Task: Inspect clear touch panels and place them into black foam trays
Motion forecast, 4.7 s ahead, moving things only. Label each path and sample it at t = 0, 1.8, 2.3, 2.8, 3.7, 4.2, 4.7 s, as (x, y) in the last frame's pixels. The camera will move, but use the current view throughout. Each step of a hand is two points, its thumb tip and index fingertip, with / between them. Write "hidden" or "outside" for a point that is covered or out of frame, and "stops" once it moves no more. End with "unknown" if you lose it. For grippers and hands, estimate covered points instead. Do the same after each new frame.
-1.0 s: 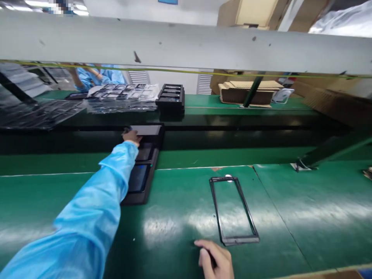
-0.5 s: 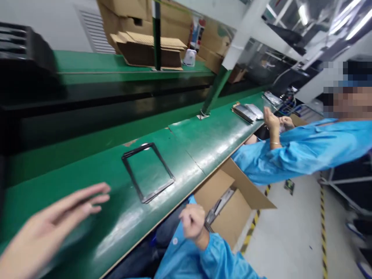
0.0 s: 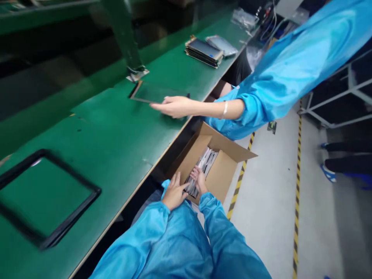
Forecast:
left hand: (185, 195)/(190, 184) (176, 180)/(180, 177) (184, 177)/(184, 173) outside/(2, 252) unknown
right hand: (194, 167)/(189, 166) (197, 184)/(201, 183) unknown

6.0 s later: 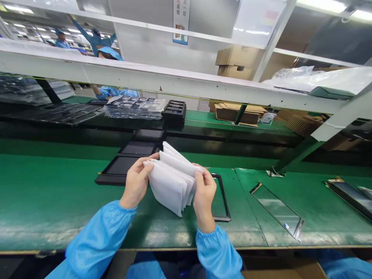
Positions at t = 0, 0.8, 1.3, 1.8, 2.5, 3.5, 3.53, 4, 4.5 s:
bundle of white foam sleeves: (172, 179) (173, 181) (176, 175) (176, 174) (180, 161) (151, 138) (148, 136) (60, 116) (20, 212)
stack of black plastic frames: hidden hidden hidden hidden (169, 212) (167, 196) (166, 197) (141, 196) (189, 176)
left hand: (154, 162)/(153, 162) (154, 156)/(152, 157) (155, 156)/(152, 156) (157, 157)/(153, 157) (161, 145)/(154, 139) (141, 138)/(134, 133) (138, 135)/(131, 131) (10, 104)/outside (43, 172)/(8, 171)
right hand: (198, 171)/(193, 168) (198, 179)/(195, 171) (201, 165)/(196, 165) (192, 180)/(191, 176) (181, 177)/(189, 163) (173, 188)/(182, 164) (173, 188)/(180, 165) (161, 195)/(151, 181) (194, 178)/(194, 175)

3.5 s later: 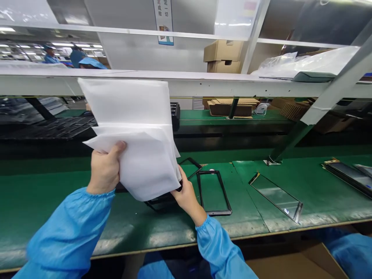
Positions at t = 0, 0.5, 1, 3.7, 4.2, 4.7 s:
bundle of white foam sleeves: (139, 141) (49, 133) (21, 231) (89, 177) stops
stack of black plastic frames: (164, 198) (138, 201) (183, 175) (228, 223) (211, 194) (211, 191)
black plastic frame: (189, 169) (189, 169) (189, 169) (189, 169) (189, 169) (174, 188)
left hand: (127, 142)/(121, 139) outside (39, 190)/(3, 193) (218, 256)/(206, 260) (194, 201)/(205, 205) (180, 167)/(179, 165)
right hand: (171, 189)/(175, 166) (160, 197)/(148, 185) (190, 177)/(190, 174) (237, 267)/outside (222, 198)/(222, 204) (222, 187)/(220, 177)

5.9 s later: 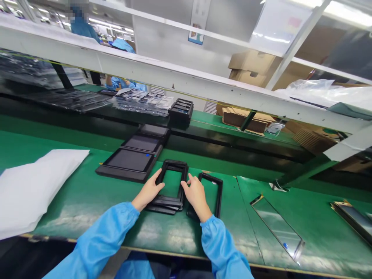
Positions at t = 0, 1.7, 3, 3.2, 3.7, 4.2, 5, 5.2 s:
stack of black plastic frames: (169, 188) (176, 185) stops
black plastic frame: (171, 183) (205, 228) (212, 248) (213, 251) (214, 251) (215, 251) (211, 248) (212, 257)
clear touch panel: (278, 229) hidden (213, 269) (216, 263) (214, 260) (214, 260) (210, 255) (208, 266)
left hand: (163, 181)/(162, 167) (195, 206)/(196, 194) (198, 220)/(201, 206) (199, 222)/(202, 207) (201, 223)/(201, 207) (200, 223)/(201, 207) (199, 222)/(198, 206) (199, 232)/(199, 216)

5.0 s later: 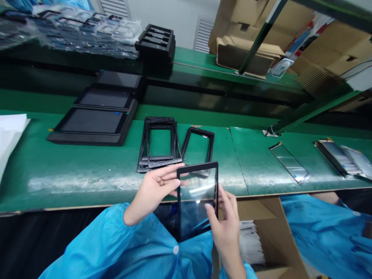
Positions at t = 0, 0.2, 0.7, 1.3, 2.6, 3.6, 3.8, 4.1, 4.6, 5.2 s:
black plastic frame: (198, 201) (197, 212) (197, 216) (188, 205) (184, 212) (190, 213) (193, 220) (189, 196) (183, 207) (184, 205)
clear touch panel: (198, 201) (197, 212) (197, 216) (188, 205) (184, 212) (190, 213) (193, 220) (189, 196) (183, 207) (184, 206)
left hand: (184, 179)/(184, 163) (184, 189)/(185, 172) (177, 191)/(179, 178) (173, 184)/(174, 169) (185, 192)/(192, 190) (180, 187)/(185, 173) (186, 206)/(196, 182) (169, 176)/(166, 167) (176, 183)/(185, 177) (164, 178)/(168, 155)
right hand: (211, 202)/(220, 184) (226, 190)/(228, 175) (220, 185)/(217, 184) (222, 184)/(211, 189) (212, 195)/(208, 188) (209, 184)/(201, 197) (193, 189)/(189, 192) (227, 179)/(218, 174) (217, 188)/(214, 184) (220, 186)/(218, 181)

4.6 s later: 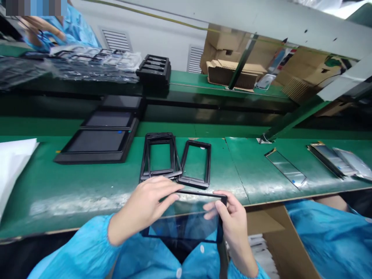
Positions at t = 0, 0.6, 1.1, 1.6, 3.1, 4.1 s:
black plastic frame: (185, 217) (186, 214) (188, 212) (174, 225) (89, 145) (90, 145)
clear touch panel: (185, 217) (186, 214) (188, 212) (174, 225) (88, 144) (90, 144)
clear touch panel: (286, 169) (286, 169) (286, 169) (286, 169) (286, 169) (230, 212)
left hand: (178, 195)/(186, 188) (166, 191)/(169, 169) (155, 190)/(160, 180) (179, 203)/(188, 199) (107, 153)/(118, 147) (156, 167)/(156, 151)
right hand: (217, 198)/(214, 194) (219, 195)/(217, 191) (224, 195)/(220, 191) (198, 202)/(194, 196) (242, 174)/(243, 166) (241, 207)/(249, 190)

